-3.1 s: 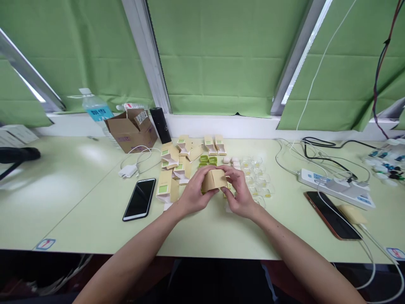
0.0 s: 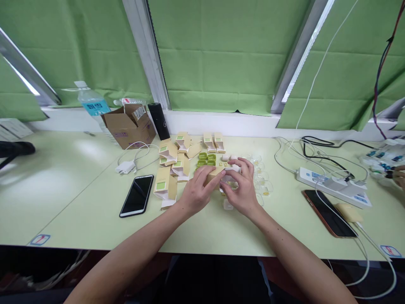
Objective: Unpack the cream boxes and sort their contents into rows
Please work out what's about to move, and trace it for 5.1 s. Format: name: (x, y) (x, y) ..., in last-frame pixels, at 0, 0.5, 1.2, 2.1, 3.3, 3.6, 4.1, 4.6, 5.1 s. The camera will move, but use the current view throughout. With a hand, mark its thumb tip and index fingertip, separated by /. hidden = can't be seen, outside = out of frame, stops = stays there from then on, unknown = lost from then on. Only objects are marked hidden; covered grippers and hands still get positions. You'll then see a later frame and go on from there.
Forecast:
tan cardboard cream box: (216, 176) (208, 167) (201, 163) (226, 166) (225, 166) (226, 165) (224, 164) (223, 166) (219, 169)
green square lid: hidden (232, 169) (211, 207) stops
clear plastic cup: hidden (226, 172) (211, 215) stops
left hand: (212, 182)/(224, 172) (196, 174)/(211, 157) (207, 168)/(194, 150) (216, 183)/(211, 164) (219, 183)/(212, 167) (214, 181)/(215, 168) (219, 182)/(212, 164) (218, 177)/(216, 173) (221, 187)/(214, 167)
right hand: (221, 181)/(221, 181) (237, 165)/(239, 172) (212, 207)/(214, 206) (226, 173)/(224, 166) (226, 171)/(226, 170) (227, 169)/(225, 166) (227, 170)/(221, 166) (225, 171)/(226, 168) (222, 173)/(221, 170)

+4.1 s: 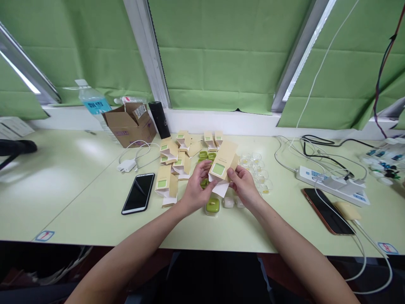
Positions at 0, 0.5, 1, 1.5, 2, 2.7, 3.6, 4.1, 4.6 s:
tan cardboard cream box: (224, 162) (224, 164) (220, 167) (222, 169) (212, 157) (234, 141) stops
green square lid: (213, 204) (213, 204) (213, 204) (213, 204) (213, 204) (213, 204) (212, 204) (210, 204) (216, 196)
clear plastic cup: (213, 212) (213, 212) (213, 212) (213, 212) (213, 212) (213, 212) (212, 211) (210, 210) (216, 203)
left hand: (219, 180)/(212, 163) (218, 175)/(217, 171) (221, 185)/(214, 165) (220, 176)/(215, 175) (206, 165)/(204, 160) (203, 166)/(199, 162) (205, 177)/(210, 175) (210, 222)/(211, 201) (217, 205)/(213, 192)
right hand: (228, 168)/(222, 165) (225, 169)/(226, 166) (222, 171)/(221, 168) (222, 173)/(225, 170) (224, 171)/(225, 169) (238, 142)/(240, 142) (215, 203)/(213, 203) (212, 202)/(213, 206) (219, 193)/(221, 197)

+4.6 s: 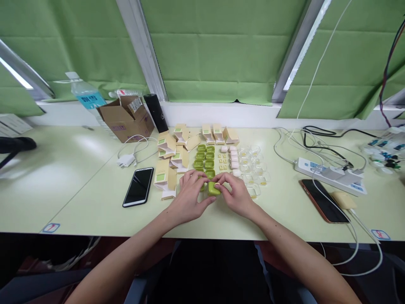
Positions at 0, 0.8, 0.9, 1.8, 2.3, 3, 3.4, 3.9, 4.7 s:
green square lid: (214, 188) (267, 152) (283, 147) (280, 146) (222, 155) (207, 161) (211, 160) (213, 159) (212, 163)
clear plastic cup: (213, 195) (225, 174) (239, 173) hidden hidden (269, 190) stops
small white cream bottle: hidden (261, 154) (276, 148) (274, 148) (219, 159) (212, 161) (215, 161) stops
left hand: (214, 197)/(211, 185) (224, 182)/(225, 168) (239, 183)/(240, 169) (267, 189)/(262, 174) (222, 168)/(221, 148) (217, 166)/(210, 155) (219, 164)/(215, 155) (217, 163)/(218, 155) (210, 164)/(218, 160)
right hand: (217, 185)/(219, 189) (273, 150)/(272, 155) (290, 144)/(288, 150) (283, 140)/(285, 147) (221, 150)/(225, 155) (219, 169)/(209, 156) (220, 166)/(210, 156) (218, 166)/(214, 157) (217, 167)/(212, 159)

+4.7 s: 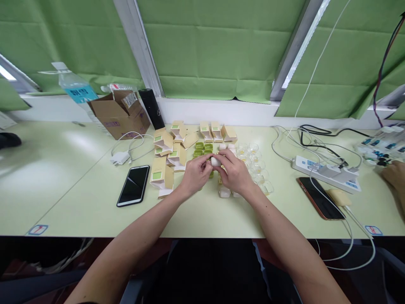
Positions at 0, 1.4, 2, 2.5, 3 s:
green square lid: (210, 160) (204, 148) stops
small white cream bottle: (216, 160) (242, 141) (210, 195) stops
left hand: (208, 162)/(217, 157) (207, 155)/(202, 144) stops
right hand: (216, 165)/(210, 157) (240, 144)/(243, 139) (208, 201)/(209, 192) (210, 204)/(208, 194) (222, 181)/(222, 171)

